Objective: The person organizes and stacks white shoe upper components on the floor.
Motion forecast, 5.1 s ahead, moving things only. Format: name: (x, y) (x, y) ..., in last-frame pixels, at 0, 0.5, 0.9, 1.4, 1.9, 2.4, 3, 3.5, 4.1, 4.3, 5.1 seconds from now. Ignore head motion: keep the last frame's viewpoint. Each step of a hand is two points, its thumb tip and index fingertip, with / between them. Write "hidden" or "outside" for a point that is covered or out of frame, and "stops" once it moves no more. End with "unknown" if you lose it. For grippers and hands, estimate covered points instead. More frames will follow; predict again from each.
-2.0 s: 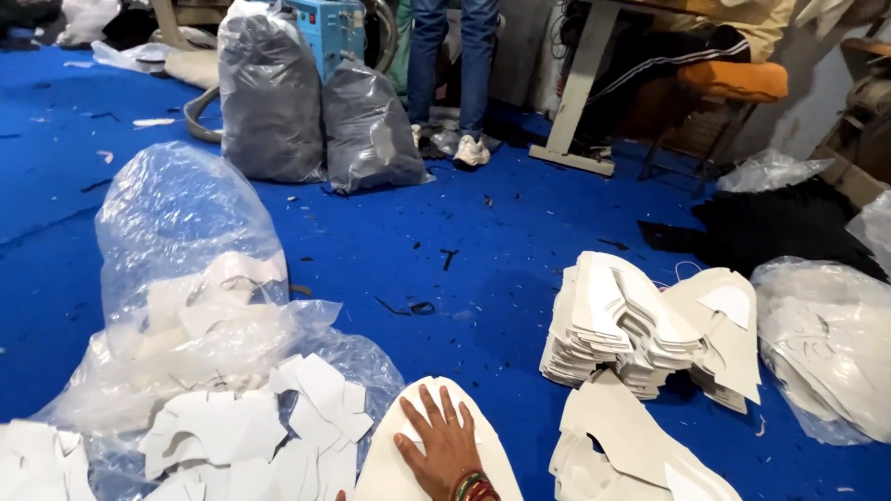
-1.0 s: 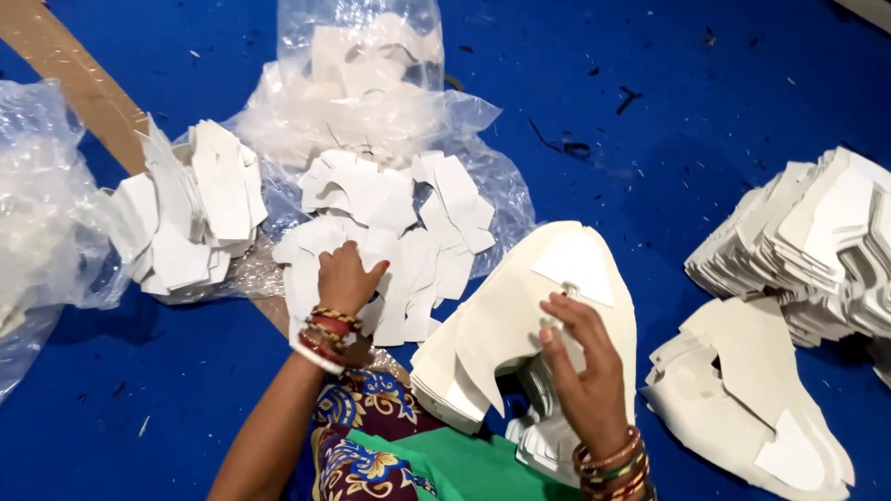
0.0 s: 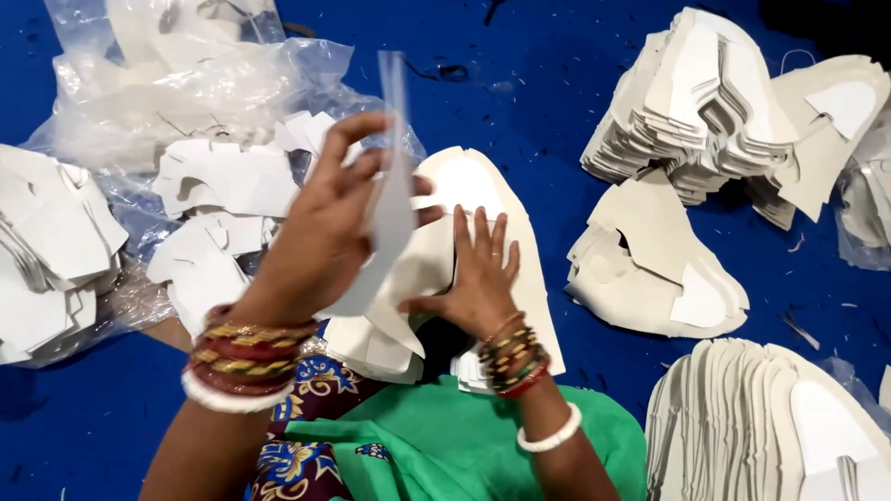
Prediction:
white curved lining piece: (390, 209) (390, 167) (200, 48) (414, 264) (421, 277) (425, 275) (417, 278) (410, 281) (403, 283) (400, 281) (348, 308)
left hand: (367, 161)/(391, 129) (350, 156)/(345, 126) (168, 49)/(143, 20) (412, 247)/(406, 221) (410, 259)/(405, 229) (416, 257)/(409, 226) (411, 260)/(404, 227) (394, 316)/(384, 264) (380, 340)/(382, 315) (382, 339)/(378, 314) (425, 404)/(410, 331)
right hand: (403, 302)/(461, 212) (390, 312)/(461, 208) (387, 311)/(461, 208) (395, 312)/(468, 211) (442, 309)/(467, 215) (445, 308)/(468, 214) (458, 275)/(460, 214) (419, 246)/(414, 202) (418, 248)/(406, 203) (417, 249)/(405, 203) (386, 234)/(394, 186)

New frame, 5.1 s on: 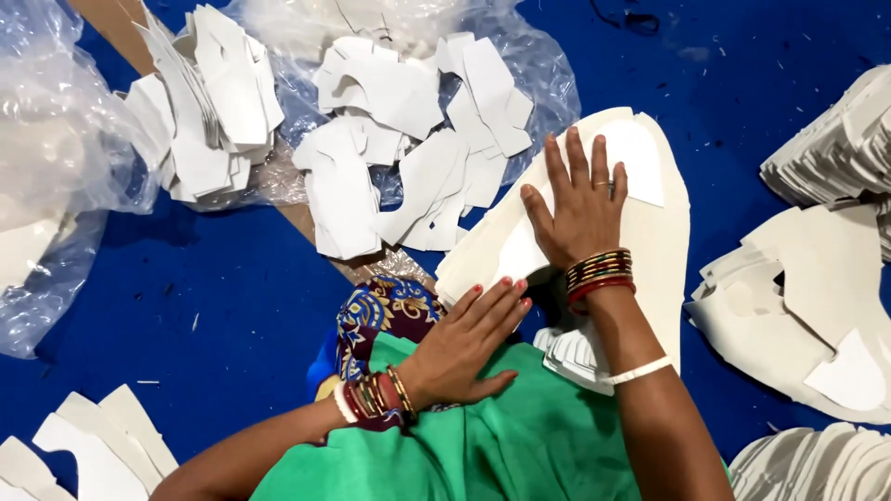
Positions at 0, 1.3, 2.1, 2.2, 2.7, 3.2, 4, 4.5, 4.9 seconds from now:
white curved lining piece: (490, 86) (483, 115) (484, 122) (487, 123) (440, 30) (658, 187) (634, 285) (632, 279) (626, 279)
left hand: (516, 372)/(525, 297) (495, 106)/(459, 63) (481, 142)/(458, 85) (479, 145)/(459, 93) (467, 94)/(407, 9) (625, 245)/(567, 78) (592, 227)/(620, 205) (584, 213)/(620, 200) (582, 213)/(618, 199)
right hand: (527, 190)/(550, 141) (481, 225)/(499, 178) (480, 229)/(496, 183) (480, 229)/(495, 184) (499, 212)/(525, 159) (648, 266)/(665, 218) (649, 312)/(664, 284) (643, 308)/(667, 276) (642, 308)/(664, 277)

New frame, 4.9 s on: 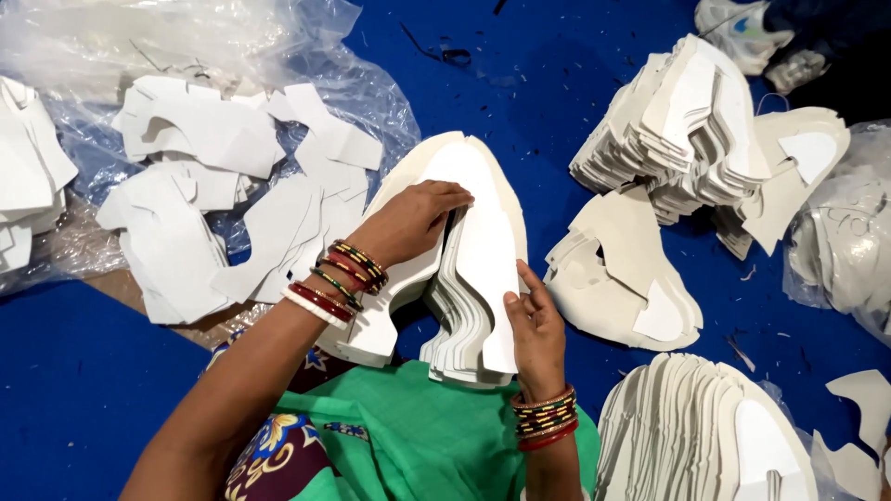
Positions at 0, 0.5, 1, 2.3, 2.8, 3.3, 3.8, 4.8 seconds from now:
white curved lining piece: (489, 271) (486, 269) (489, 268) (495, 274) (506, 287) (506, 287) (506, 287) hidden
cream shoe upper with white toe patch: (622, 276) (622, 276) (622, 276) (622, 276) (622, 276) (622, 276) (650, 287) (450, 244)
left hand: (441, 216)/(470, 199) (437, 219)/(467, 206) (458, 246)/(471, 205) (460, 259)/(474, 207) (464, 259)/(482, 208) (497, 302)/(498, 212) (502, 269)/(505, 183) (416, 242)/(415, 182)
right hand: (507, 296)/(519, 264) (502, 294)/(516, 262) (500, 292)/(514, 261) (485, 347)/(484, 322) (465, 285)/(516, 237) (561, 307)/(562, 302) (647, 288)/(663, 298) (497, 240)/(525, 218)

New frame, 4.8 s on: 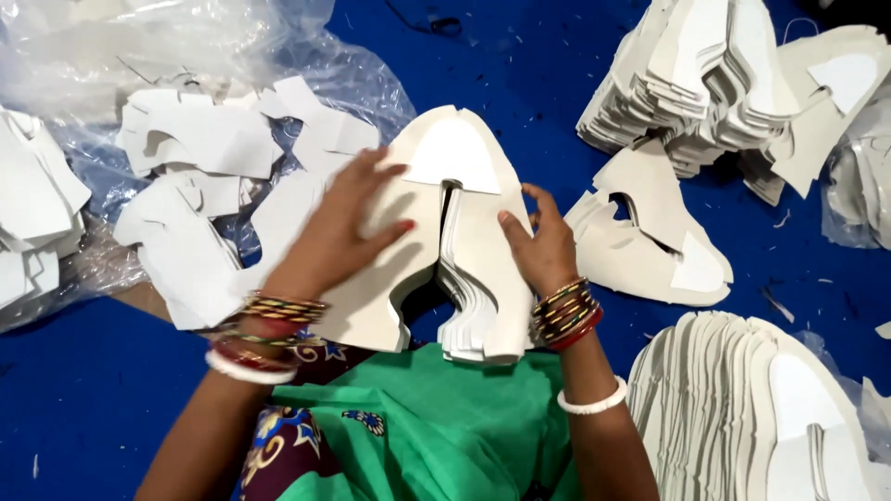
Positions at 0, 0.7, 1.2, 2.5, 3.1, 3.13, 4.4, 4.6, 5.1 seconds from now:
white curved lining piece: (181, 253) (181, 253) (181, 253) (181, 254) (263, 119) (253, 101) (421, 236) stops
left hand: (410, 224)/(401, 163) (459, 220)/(454, 167) (453, 226)/(459, 169) (304, 248)/(264, 188) (240, 143)/(263, 165) (234, 134)/(263, 156) (391, 244)/(383, 204) stops
right hand: (500, 212)/(529, 186) (511, 259)/(548, 240) (441, 190)/(471, 141) (523, 257)/(501, 221) (449, 267)/(452, 207) (444, 264)/(451, 199) (459, 181)/(456, 139) stops

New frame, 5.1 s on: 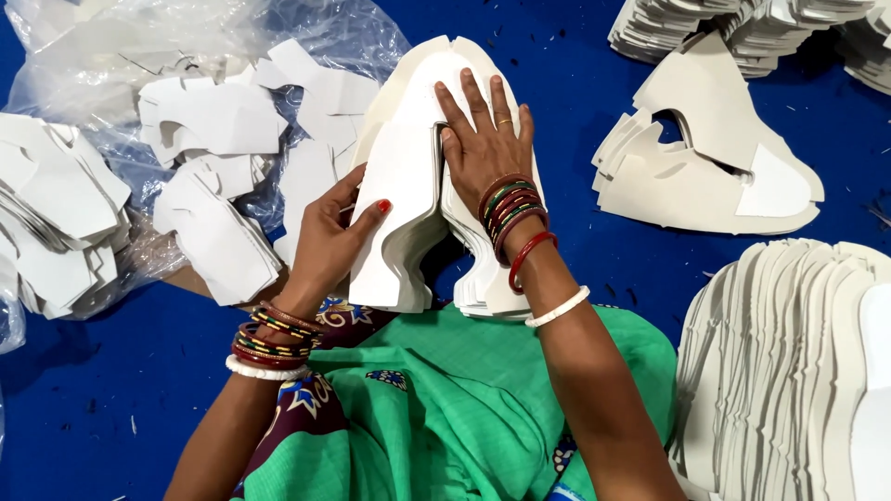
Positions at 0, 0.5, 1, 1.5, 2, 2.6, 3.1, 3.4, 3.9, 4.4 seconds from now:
white curved lining piece: (400, 199) (397, 200) (391, 206) (375, 213) (376, 212) (306, 228) stops
white curved lining piece: (306, 181) (306, 181) (306, 181) (306, 181) (306, 181) (306, 181) (306, 181) (306, 188) (308, 171) (287, 153)
left hand: (386, 207)/(370, 165) (388, 208)/(370, 164) (391, 213)/(371, 166) (358, 285)/(358, 231) (373, 282)/(368, 254) (444, 263)/(391, 187) (379, 299)/(370, 252) (310, 226)/(284, 218) (304, 219)/(307, 186) (265, 174)/(302, 183)
right hand: (447, 134)/(439, 85) (446, 134)/(439, 86) (420, 151)/(417, 94) (407, 171)/(393, 124) (407, 168)/(392, 121) (382, 155)/(371, 102) (368, 180)/(363, 125) (370, 180)/(367, 124) (371, 177)/(368, 123) (286, 205)/(283, 176)

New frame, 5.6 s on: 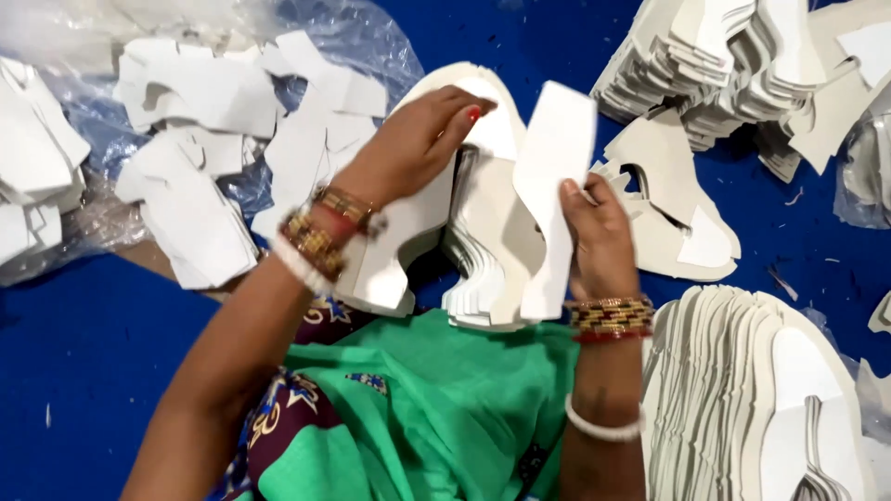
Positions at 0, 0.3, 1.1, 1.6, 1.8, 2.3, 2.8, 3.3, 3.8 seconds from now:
white curved lining piece: (553, 181) (514, 190) (506, 197) (508, 197) (506, 195) (508, 205) (507, 206) (504, 206) (512, 182)
left hand: (475, 129)/(485, 105) (466, 150)/(480, 133) (453, 157)/(482, 144) (459, 162)/(481, 146) (480, 197)/(488, 144) (476, 208)/(488, 139) (474, 209)/(487, 140) (472, 208)/(485, 141) (483, 191)/(491, 136)
right hand: (562, 185)/(555, 180) (529, 203)/(531, 195) (521, 209)/(526, 202) (519, 208)/(524, 202) (516, 203)/(522, 200) (521, 289)/(518, 267) (514, 296)/(514, 286) (501, 299)/(509, 290) (458, 240)/(500, 184)

